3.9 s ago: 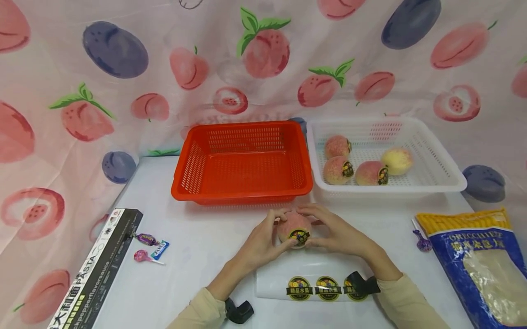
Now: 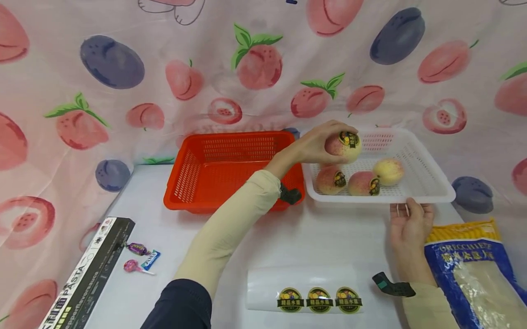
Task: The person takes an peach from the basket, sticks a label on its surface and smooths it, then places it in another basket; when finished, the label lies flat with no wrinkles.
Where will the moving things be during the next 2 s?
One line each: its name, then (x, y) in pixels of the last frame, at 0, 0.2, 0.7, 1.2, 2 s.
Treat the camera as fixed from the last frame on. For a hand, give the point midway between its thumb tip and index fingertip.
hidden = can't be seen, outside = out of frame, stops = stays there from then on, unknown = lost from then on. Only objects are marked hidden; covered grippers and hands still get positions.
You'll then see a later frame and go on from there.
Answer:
pink and yellow peach with label: (344, 146) (349, 147) (355, 145) (356, 145) (362, 157)
left hand: (352, 148) (357, 149) (363, 148) (364, 148) (365, 155)

